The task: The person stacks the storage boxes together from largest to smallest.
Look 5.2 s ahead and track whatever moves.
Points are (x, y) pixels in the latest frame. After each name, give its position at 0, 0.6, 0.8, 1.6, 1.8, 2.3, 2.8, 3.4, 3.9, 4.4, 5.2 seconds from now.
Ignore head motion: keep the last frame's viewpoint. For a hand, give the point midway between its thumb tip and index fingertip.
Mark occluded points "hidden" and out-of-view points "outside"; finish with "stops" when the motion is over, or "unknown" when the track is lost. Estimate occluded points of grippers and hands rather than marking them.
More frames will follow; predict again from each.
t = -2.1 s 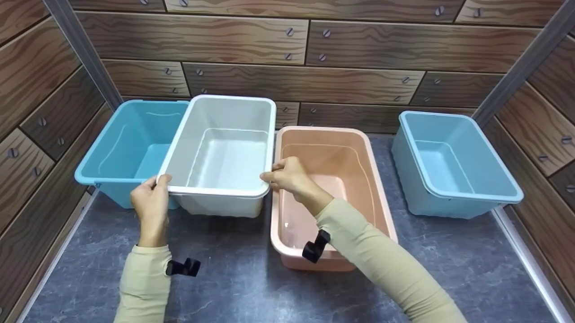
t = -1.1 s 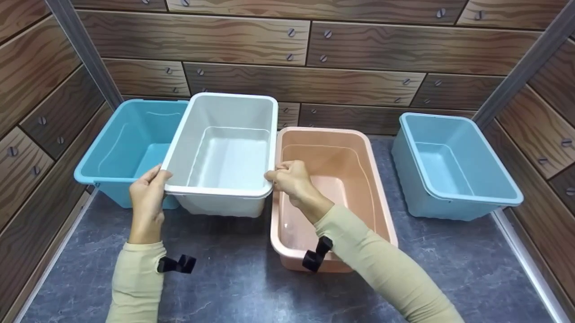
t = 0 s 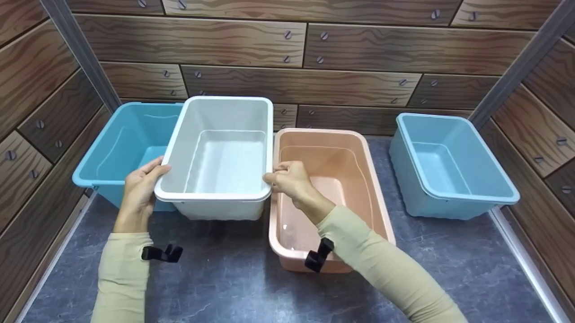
left hand: (182, 164) (181, 167) (182, 166) (180, 166) (181, 165) (178, 163) (177, 159) (173, 157) (174, 154) (172, 151) (170, 148)
right hand: (274, 180) (276, 170) (277, 166) (275, 169) (275, 168) (274, 165) (275, 164) (274, 162) (275, 161) (276, 159) (279, 157)

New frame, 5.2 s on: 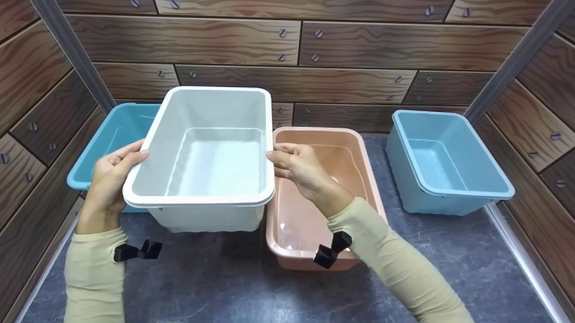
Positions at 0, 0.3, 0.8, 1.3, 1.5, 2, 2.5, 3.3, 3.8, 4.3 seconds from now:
white plastic storage box: (207, 155) (208, 155) (210, 154) (213, 153) (214, 155) (218, 154) (221, 154) (228, 154) (234, 154) (240, 153)
left hand: (165, 149) (163, 150) (164, 149) (164, 148) (165, 148) (168, 148) (170, 147) (177, 148) (184, 150) (188, 150)
right hand: (275, 156) (279, 156) (281, 155) (286, 154) (287, 154) (292, 153) (296, 154) (302, 153) (307, 158) (312, 154)

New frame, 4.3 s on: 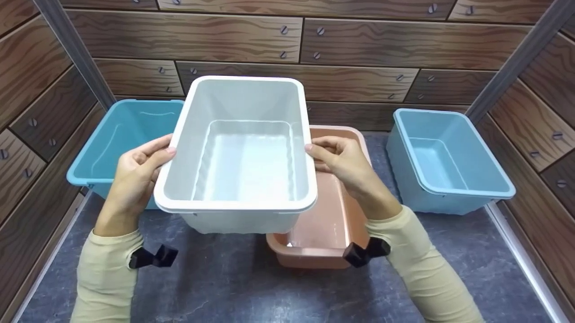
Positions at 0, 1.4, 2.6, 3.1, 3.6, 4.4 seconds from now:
white plastic storage box: (241, 151) (256, 150) (262, 151) (267, 152) (274, 152) (283, 153)
left hand: (189, 147) (206, 145) (212, 141) (215, 142) (221, 143) (228, 143)
right hand: (313, 152) (327, 143) (333, 144) (335, 145) (343, 146) (354, 147)

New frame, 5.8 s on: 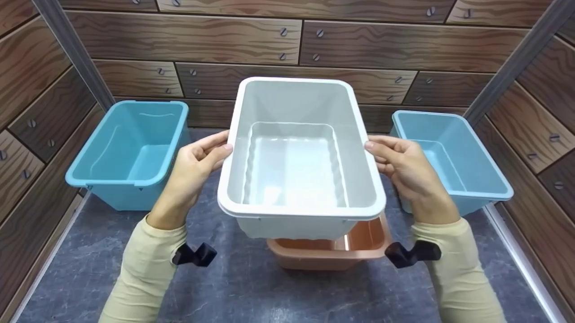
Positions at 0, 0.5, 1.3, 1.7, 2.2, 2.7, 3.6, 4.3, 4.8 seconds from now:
white plastic storage box: (299, 154) (304, 155) (313, 156) (318, 156) (324, 157) (328, 158) (332, 161) (333, 164) (333, 165)
left hand: (243, 145) (248, 145) (255, 147) (260, 147) (265, 148) (269, 149) (275, 154) (276, 156) (278, 159)
right hand: (369, 148) (373, 148) (381, 148) (386, 148) (391, 149) (395, 150) (397, 154) (396, 157) (396, 159)

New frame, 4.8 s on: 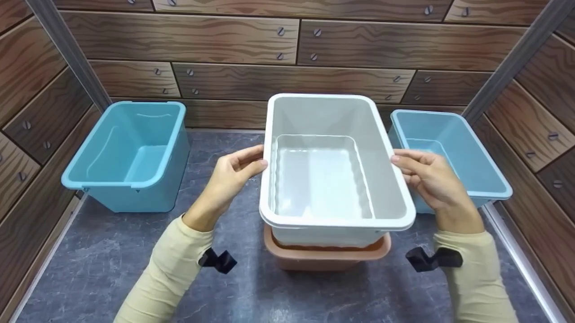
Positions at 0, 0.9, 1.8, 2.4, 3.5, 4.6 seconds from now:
white plastic storage box: (332, 166) (331, 171) (330, 174) (329, 177) (329, 180) (327, 183)
left hand: (276, 159) (278, 166) (279, 170) (278, 173) (278, 178) (278, 182)
right hand: (394, 159) (391, 164) (389, 169) (388, 173) (387, 178) (386, 181)

